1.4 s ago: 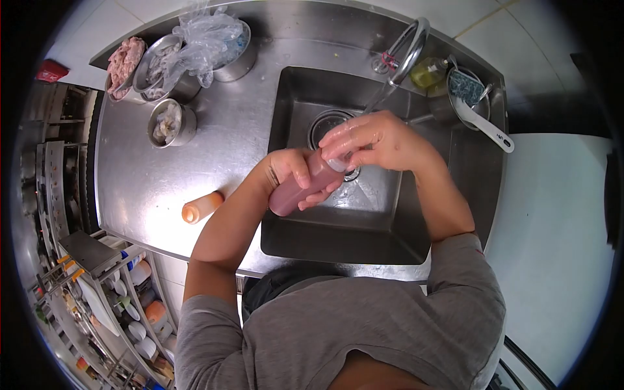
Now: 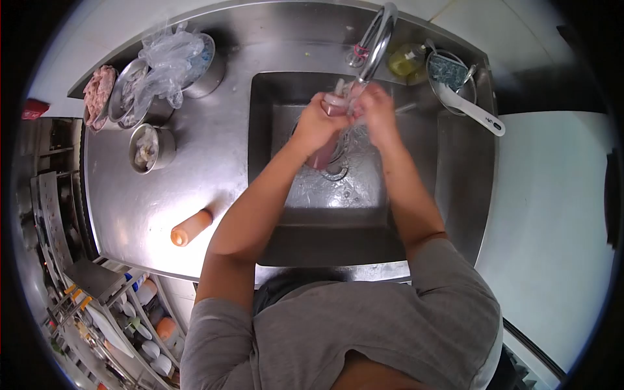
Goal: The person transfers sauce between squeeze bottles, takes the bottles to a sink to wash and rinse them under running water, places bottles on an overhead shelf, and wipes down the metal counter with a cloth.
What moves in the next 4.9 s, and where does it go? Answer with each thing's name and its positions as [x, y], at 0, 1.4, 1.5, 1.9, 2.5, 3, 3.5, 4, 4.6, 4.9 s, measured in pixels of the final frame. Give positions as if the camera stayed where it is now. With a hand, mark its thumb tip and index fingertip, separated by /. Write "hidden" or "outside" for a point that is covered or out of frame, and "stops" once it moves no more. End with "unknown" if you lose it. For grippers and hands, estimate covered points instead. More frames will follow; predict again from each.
capped squeeze bottle of red sauce: [329, 132] [282, 119] [257, 107] [221, 113] stops
uncapped translucent squeeze bottle: [192, 226] [192, 226] [192, 226] [192, 226] [195, 208] [336, 105] [348, 112] [378, 174] [340, 116] [345, 108]
blue patterned sponge: [448, 71] [327, 141] [335, 111] [304, 100] [235, 86] stops
left hand: [351, 114]/[338, 102] [283, 95]/[278, 91] [269, 92]/[251, 87] [238, 119]/[212, 110] [211, 203]/[193, 196] [325, 98]/[336, 94] [320, 93]/[328, 90] [363, 94]/[358, 108] [300, 114]/[298, 107] [296, 148]/[294, 143]
right hand: [357, 90]/[357, 90] [328, 127]/[328, 126] [333, 109]/[331, 103] [302, 90]/[304, 91] [343, 104]/[335, 105] [335, 112]/[343, 98] [344, 118]/[351, 100] [372, 163]/[360, 166] [337, 121]/[339, 95] [340, 105]/[351, 81]

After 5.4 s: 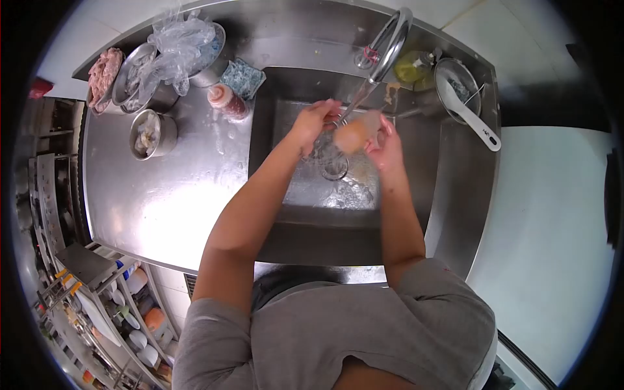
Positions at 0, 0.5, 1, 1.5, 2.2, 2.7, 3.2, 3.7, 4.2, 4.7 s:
capped squeeze bottle of red sauce: [228, 101] [228, 101] [228, 101] [228, 101] [283, 96] [342, 126] [357, 117] [320, 128] [286, 184] [289, 172]
uncapped translucent squeeze bottle: [358, 133] [408, 163] [322, 138] [339, 112] [336, 146] [376, 173] [398, 172] [377, 131] [352, 111] [344, 107]
left hand: [330, 101]/[339, 104] [375, 86]/[378, 95] [315, 99]/[341, 134] [351, 119]/[327, 104] [299, 105]/[282, 93] [355, 126]/[352, 105] [342, 80]/[368, 90] [321, 103]/[332, 112] [292, 168]/[292, 170] [295, 163]/[298, 146]
right hand: [385, 116]/[373, 116] [404, 146]/[382, 140] [335, 106]/[333, 102] [348, 101]/[349, 109] [372, 117]/[364, 101] [410, 151]/[393, 140] [404, 134]/[380, 129] [415, 110]/[389, 104] [340, 108]/[351, 87] [346, 107]/[360, 92]

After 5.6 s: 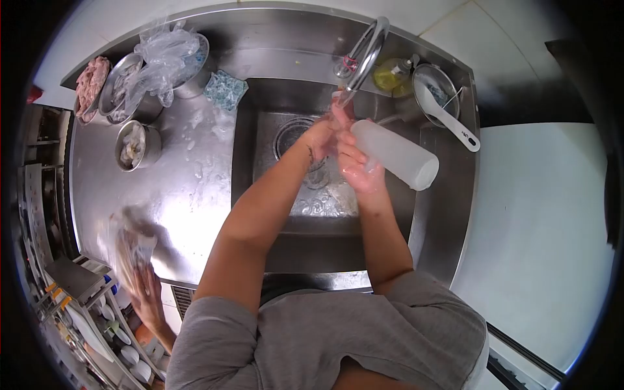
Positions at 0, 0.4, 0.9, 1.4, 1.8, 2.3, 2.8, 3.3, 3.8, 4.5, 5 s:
capped squeeze bottle of red sauce: [340, 109] [340, 112] [281, 147] [280, 168] [262, 219] [248, 260] [177, 339] [177, 380] [205, 376] outside outside
uncapped translucent squeeze bottle: [395, 156] [392, 164] [326, 124] [303, 152] [281, 209] [292, 205] [182, 275] [129, 363] [145, 360] [157, 357] outside
left hand: [346, 116]/[354, 114] [338, 106]/[354, 115] [262, 110]/[300, 130] [255, 136]/[289, 156] [240, 189]/[272, 200] [231, 236]/[261, 239] [159, 336]/[172, 326] [170, 378]/[171, 374] [198, 373]/[203, 374] [228, 380]/[235, 380] outside
right hand: [370, 123]/[333, 109] [379, 119]/[338, 109] [335, 107]/[333, 95] [340, 87]/[354, 83] [381, 75]/[373, 75] [296, 191]/[292, 194] [166, 268]/[171, 265] [140, 370]/[122, 358] [176, 272]/[172, 258] [160, 361]/[155, 356] [166, 368]/[161, 363]

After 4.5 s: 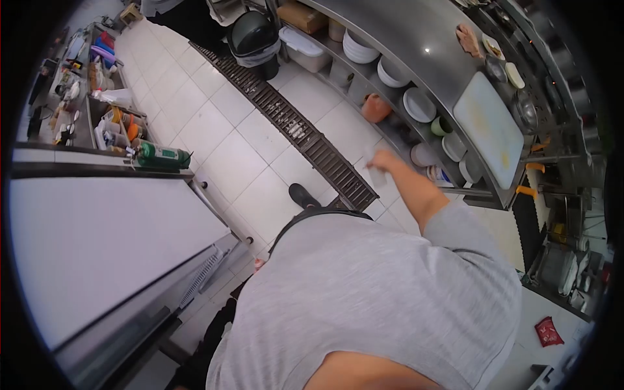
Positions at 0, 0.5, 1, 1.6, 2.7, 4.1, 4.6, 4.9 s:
capped squeeze bottle of red sauce: [232, 211] [184, 156] [133, 109] [104, 79] hidden [56, 134] [49, 120] hidden
uncapped translucent squeeze bottle: [375, 168] [249, 84] [164, 45] hidden [118, 41] [108, 49] [79, 74] [77, 74]
left hand: [273, 260]/[261, 254] [191, 150]/[182, 153] [169, 152]/[167, 156] [106, 73]/[101, 81] [50, 136]/[49, 140] [52, 140]/[51, 142] [56, 118]/[53, 121] [68, 88]/[66, 87]
right hand: [368, 167]/[376, 162] [347, 141]/[357, 137] [160, 47]/[165, 40] [182, 45]/[190, 42] [117, 44]/[121, 38] [107, 52]/[110, 47] [79, 76]/[78, 73] [77, 77]/[78, 72]

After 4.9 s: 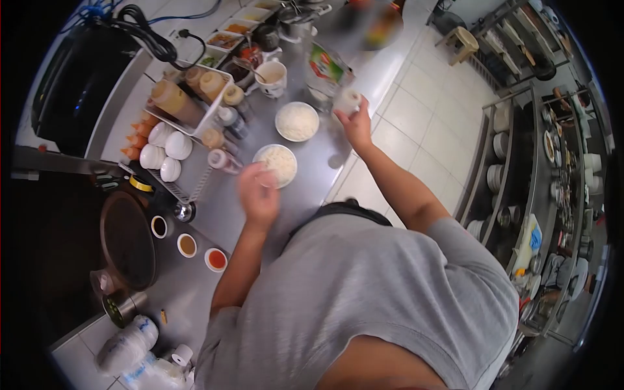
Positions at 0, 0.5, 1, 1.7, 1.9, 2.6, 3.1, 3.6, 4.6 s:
uncapped translucent squeeze bottle: [346, 103] [354, 70] stops
foil sauce pouch: [327, 71] [327, 71] [315, 68] [407, 31] [410, 37] [410, 32] [411, 31] [410, 29] [408, 24]
left hand: [273, 180]/[272, 170] [347, 133]/[345, 108] [316, 75]/[311, 84] [412, 34]/[402, 36] [397, 34]/[397, 37] [379, 33]/[394, 32] [381, 32]/[391, 28] [377, 32]/[391, 26] [371, 31]/[388, 21]
right hand: [336, 116]/[356, 98] [351, 77]/[362, 59] [362, 110]/[351, 108] [452, 53]/[439, 47] [451, 54]/[447, 46] [448, 39]/[450, 29] [446, 36]/[448, 26] [443, 29]/[446, 18] [440, 15]/[441, 12]

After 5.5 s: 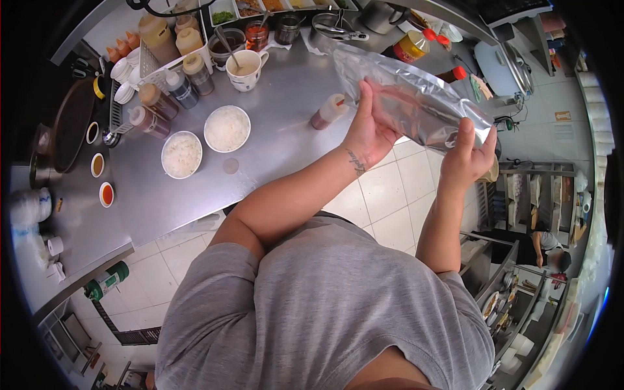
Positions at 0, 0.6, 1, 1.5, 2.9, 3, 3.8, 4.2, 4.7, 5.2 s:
foil sauce pouch: [412, 100] [412, 98] [413, 97] [416, 103] [398, 111] [386, 111] [396, 47] [356, 42] [352, 46] [352, 46]
left hand: [356, 81]/[399, 88] [352, 78]/[399, 82] [354, 77]/[400, 81] [367, 81]/[406, 90] [400, 117]/[395, 112] [395, 126]/[386, 115] [383, 55]/[381, 40] [334, 57]/[333, 46] [247, 148]/[235, 153] [242, 210]/[229, 202]
right hand: [464, 115]/[468, 115] [462, 111]/[469, 110] [465, 111]/[470, 110] [472, 125]/[472, 120] [444, 151]/[429, 141] [423, 152]/[408, 140] [374, 68]/[365, 64] [353, 98]/[358, 87] [367, 177]/[365, 163] [235, 176]/[229, 168]

